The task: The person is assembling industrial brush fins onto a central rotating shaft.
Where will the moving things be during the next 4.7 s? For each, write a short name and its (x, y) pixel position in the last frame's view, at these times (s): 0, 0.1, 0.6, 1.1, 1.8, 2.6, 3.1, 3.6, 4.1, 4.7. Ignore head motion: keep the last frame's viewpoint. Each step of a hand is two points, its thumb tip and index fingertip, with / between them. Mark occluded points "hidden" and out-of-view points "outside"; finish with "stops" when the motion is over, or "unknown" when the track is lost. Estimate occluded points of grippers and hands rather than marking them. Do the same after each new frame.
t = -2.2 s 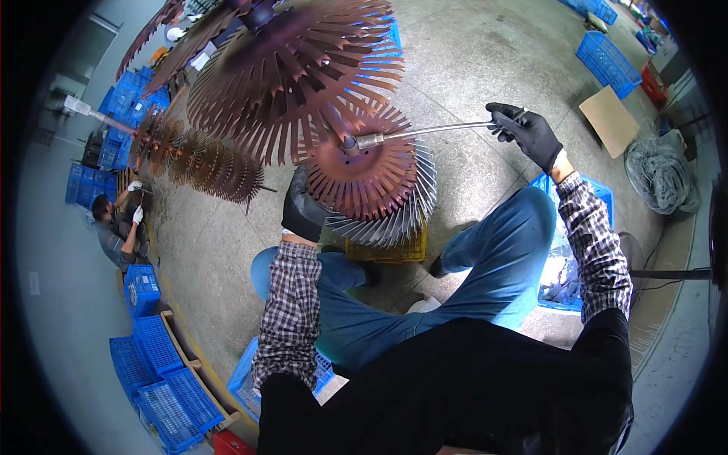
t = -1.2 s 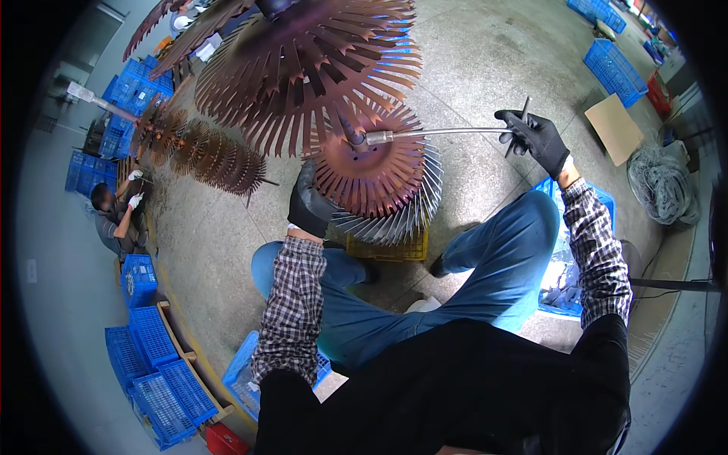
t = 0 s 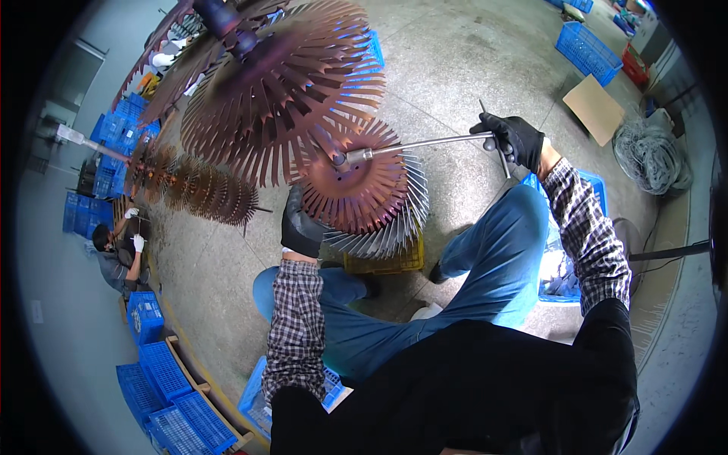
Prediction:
left hand: (312, 197)/(315, 180) (315, 199)/(314, 180) (306, 190)/(316, 178) (297, 194)/(312, 184) (296, 196)/(308, 185) (321, 202)/(317, 185) (305, 190)/(313, 177) stops
right hand: (490, 119)/(481, 134) (494, 116)/(482, 130) (492, 117)/(489, 99) (502, 133)/(478, 117) (489, 133)/(482, 121) (486, 122)/(483, 131) (483, 119)/(477, 124) (478, 115)/(474, 131) (478, 130)/(475, 126) (488, 136)/(483, 121)

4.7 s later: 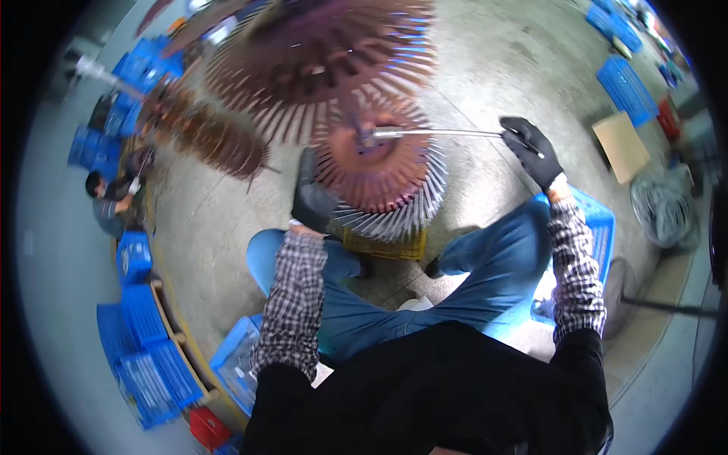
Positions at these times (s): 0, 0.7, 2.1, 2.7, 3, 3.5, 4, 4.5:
shaft rack with copper finned discs: (356, 121) (327, 109) (342, 109) stops
notched metal plate: hidden hidden hidden (492, 235) (457, 202) (431, 175) stops
left hand: (312, 164)/(319, 149) (261, 175)/(286, 169) (343, 261)/(351, 255) (462, 246)/(468, 241) (408, 238)/(415, 232) (348, 224)/(360, 215) (358, 209)/(367, 199) (413, 184)/(411, 150)
right hand: (508, 138)/(505, 123) (543, 270)/(556, 263) (589, 256)/(586, 263) (512, 242)/(500, 247) (463, 215)/(461, 215) (433, 185)/(440, 190) (432, 186)/(437, 193) (431, 186)/(434, 181)

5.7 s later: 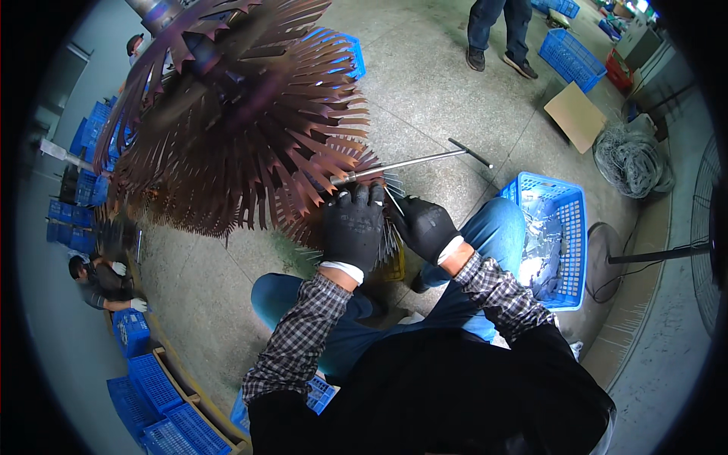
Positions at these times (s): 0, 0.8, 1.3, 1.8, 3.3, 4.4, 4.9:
T-handle socket wrench: (409, 163) (399, 163) (402, 157) (410, 153) (437, 146) stops
shaft rack with copper finned discs: (296, 162) (298, 163) (302, 169) (316, 172) (321, 167) (322, 168) (328, 169)
left hand: (378, 208)/(377, 185) (318, 206)/(301, 182) (324, 204)/(306, 180) (307, 200)/(289, 179) (322, 228)/(310, 209) (309, 225)/(314, 213) (311, 222)/(314, 210)
right hand: (398, 216)/(401, 206) (458, 151)/(461, 131) (463, 123)/(451, 129) (463, 117)/(453, 132) (470, 112)/(460, 133) (466, 112)/(461, 133) (463, 111)/(462, 134)

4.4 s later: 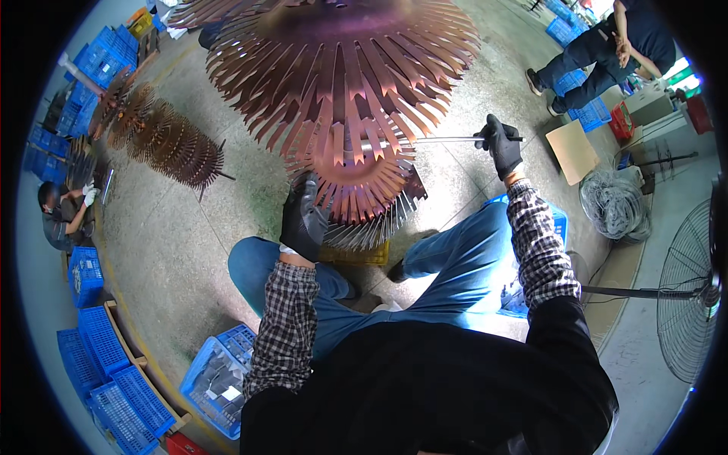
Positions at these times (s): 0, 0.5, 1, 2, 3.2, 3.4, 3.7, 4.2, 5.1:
T-handle socket wrench: (448, 139) (451, 139) (449, 142) (472, 141) hidden hidden hidden hidden hidden
shaft rack with copper finned discs: (353, 127) (357, 130) (352, 123) (358, 130) (310, 121) (268, 119) (272, 122) (283, 124) (348, 117)
left hand: (313, 187)/(320, 175) (316, 185)/(321, 173) (309, 188)/(311, 174) (308, 177)/(314, 176) (293, 191)/(286, 165) (249, 185)/(251, 172) (267, 146)/(285, 148) (223, 194)/(239, 175) (449, 268)/(458, 250)
right hand: (492, 117)/(482, 135) (490, 115)/(483, 135) (498, 121)/(485, 141) (499, 117)/(488, 138) (448, 266)/(447, 268) (456, 298)/(449, 303) (511, 261)/(523, 253) (507, 241)/(512, 240) (528, 255)/(513, 252)

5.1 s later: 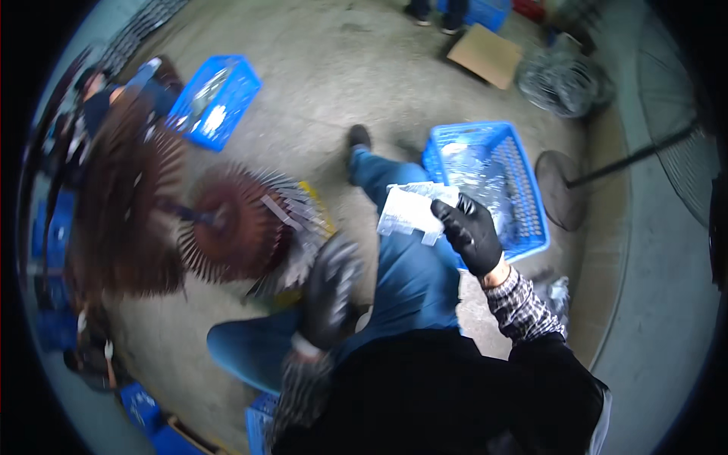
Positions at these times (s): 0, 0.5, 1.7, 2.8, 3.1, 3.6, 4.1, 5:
notched metal plate: (427, 196) (359, 271) (295, 195) (293, 200) (294, 198) (288, 201) stops
notched metal plate: (409, 215) (350, 291) (247, 288) (257, 260) (266, 261) (263, 256) (255, 198) (294, 148)
left hand: (358, 273)/(359, 250) (340, 293)/(342, 268) (240, 282)/(238, 279) (263, 242)/(258, 229) (268, 241)/(261, 236) (254, 247)/(255, 241) (243, 216)/(247, 189) (232, 182)/(230, 157)
right hand: (456, 205)/(441, 209) (375, 253)/(357, 259) (301, 200)/(311, 201) (300, 210)/(297, 199) (300, 210)/(298, 199) (301, 210)/(295, 197) (286, 203)/(270, 165) (300, 163)/(307, 163)

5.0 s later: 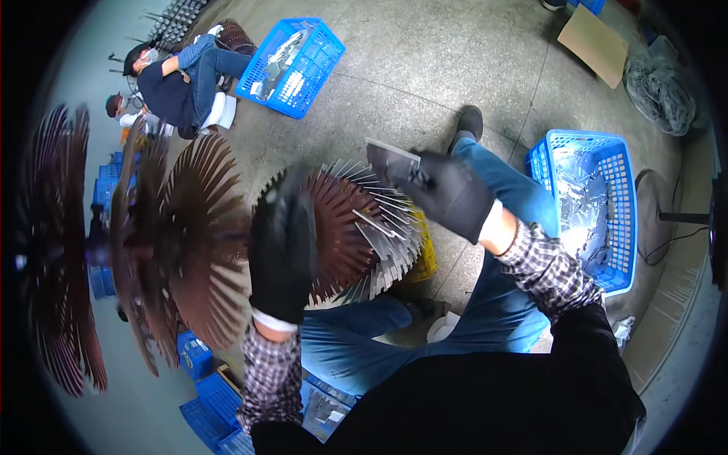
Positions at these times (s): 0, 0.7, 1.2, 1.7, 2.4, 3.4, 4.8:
notched metal plate: (392, 164) (381, 207) (382, 210) (382, 210) (358, 212) (358, 212) hidden
bunch of notched metal plates: hidden hidden hidden hidden hidden (583, 186) (443, 255)
left hand: (312, 208)/(308, 172) (330, 241)/(328, 206) (339, 240)/(340, 206) (345, 237)/(346, 202) (326, 241)/(328, 211) (311, 254)/(312, 225) (428, 285)/(431, 269)
right hand: (400, 185)/(408, 182) (391, 224)/(400, 216) (394, 226)/(387, 209) (395, 223)/(387, 207) (553, 176)/(551, 164) (591, 190)/(587, 201) (482, 266)/(466, 255)

